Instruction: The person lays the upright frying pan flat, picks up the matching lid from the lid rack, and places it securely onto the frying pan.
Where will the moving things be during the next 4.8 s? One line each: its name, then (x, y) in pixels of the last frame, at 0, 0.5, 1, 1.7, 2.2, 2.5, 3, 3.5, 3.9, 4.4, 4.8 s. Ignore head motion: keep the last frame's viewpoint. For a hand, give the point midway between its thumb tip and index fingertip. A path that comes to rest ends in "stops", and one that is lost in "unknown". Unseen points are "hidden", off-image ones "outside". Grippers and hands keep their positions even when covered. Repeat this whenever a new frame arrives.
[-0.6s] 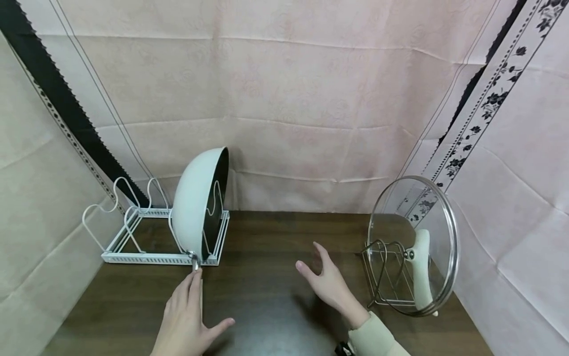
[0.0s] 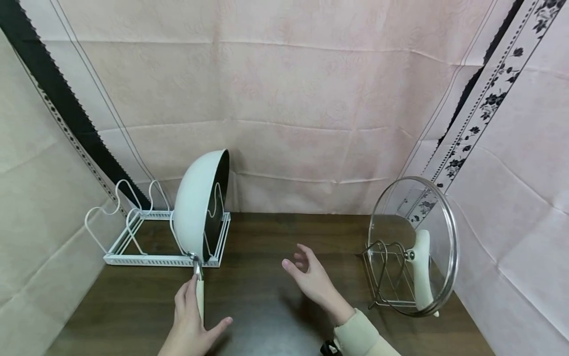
white frying pan with dark interior: (202, 208) (202, 208) (202, 208) (201, 207) (201, 208) (201, 207) (201, 207) (199, 202) (197, 191) (199, 182) (202, 174)
left hand: (210, 296) (199, 296) (199, 297) (203, 305) (204, 309) (206, 312) (204, 311) (202, 309) (198, 303) (201, 301) (203, 299)
right hand: (289, 253) (277, 253) (246, 257) (209, 268) (194, 272) (188, 274) (185, 274) (183, 274) (179, 270) (180, 266) (180, 265)

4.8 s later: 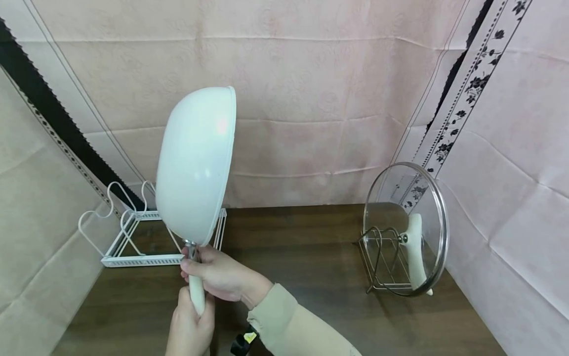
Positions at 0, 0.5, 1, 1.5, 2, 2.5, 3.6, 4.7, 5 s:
white frying pan with dark interior: (196, 170) (217, 177) (238, 188) (247, 194) (258, 201) (258, 201) (257, 202) (260, 207) (261, 207)
left hand: (204, 294) (219, 294) (235, 299) (242, 302) (245, 303) (248, 305) (251, 311) (256, 316) (256, 316)
right hand: (179, 261) (197, 259) (215, 262) (223, 264) (230, 264) (232, 264) (236, 264) stops

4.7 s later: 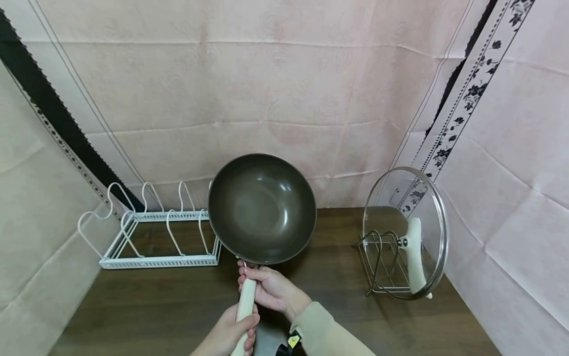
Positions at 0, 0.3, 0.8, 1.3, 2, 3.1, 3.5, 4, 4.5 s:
white frying pan with dark interior: (262, 210) (262, 210) (265, 213) (266, 215) (267, 220) (264, 225) (268, 231) (274, 238) (280, 235)
left hand: (257, 319) (257, 318) (255, 316) (252, 319) (247, 323) (238, 329) (233, 337) (230, 342) (232, 327)
right hand: (240, 267) (239, 269) (239, 271) (238, 273) (237, 276) (305, 237) (313, 233) (315, 235) (323, 238)

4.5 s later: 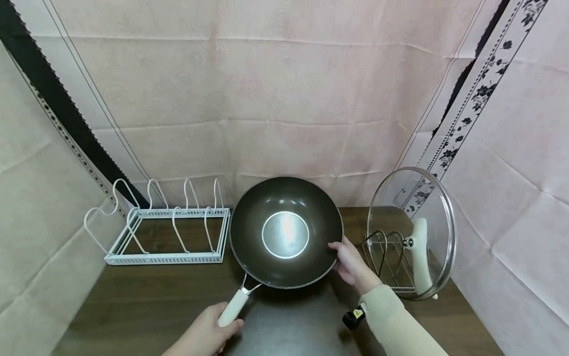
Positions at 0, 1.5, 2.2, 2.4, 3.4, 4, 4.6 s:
white frying pan with dark interior: (285, 233) (286, 235) (284, 239) (284, 239) (289, 258) (291, 269) (292, 271)
left hand: (237, 325) (221, 299) (215, 293) (215, 294) (206, 300) (205, 302) (201, 291)
right hand: (327, 237) (325, 247) (322, 246) (324, 245) (336, 247) (338, 251) (339, 257)

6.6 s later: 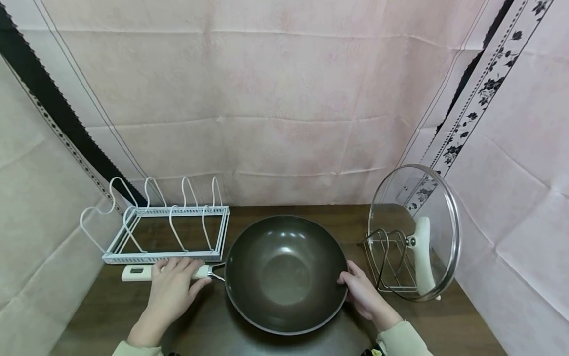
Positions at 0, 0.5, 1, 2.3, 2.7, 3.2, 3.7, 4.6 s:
right hand: (335, 273) (334, 270) (344, 253) (450, 219) (454, 219) (439, 224) (419, 235) (413, 231)

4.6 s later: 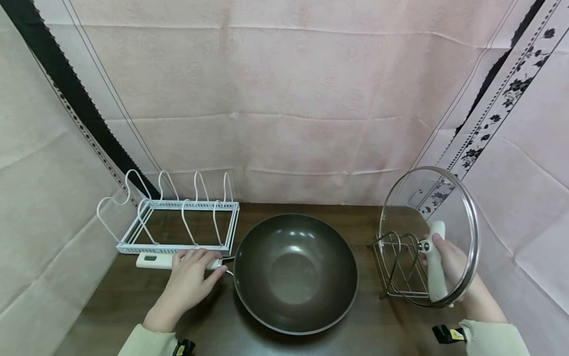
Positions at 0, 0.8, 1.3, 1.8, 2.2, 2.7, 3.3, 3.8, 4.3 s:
glass lid with white handle: (429, 236) (430, 236) (430, 236) (430, 237) (430, 236) (430, 237) (430, 237) (431, 238) (443, 235)
left hand: (222, 263) (254, 249) (306, 252) (337, 245) (351, 230) (373, 237) (401, 257) (403, 262) (401, 262)
right hand: (426, 236) (427, 236) (427, 236) (427, 236) (426, 237) (424, 239) (427, 240) (429, 239) (438, 237)

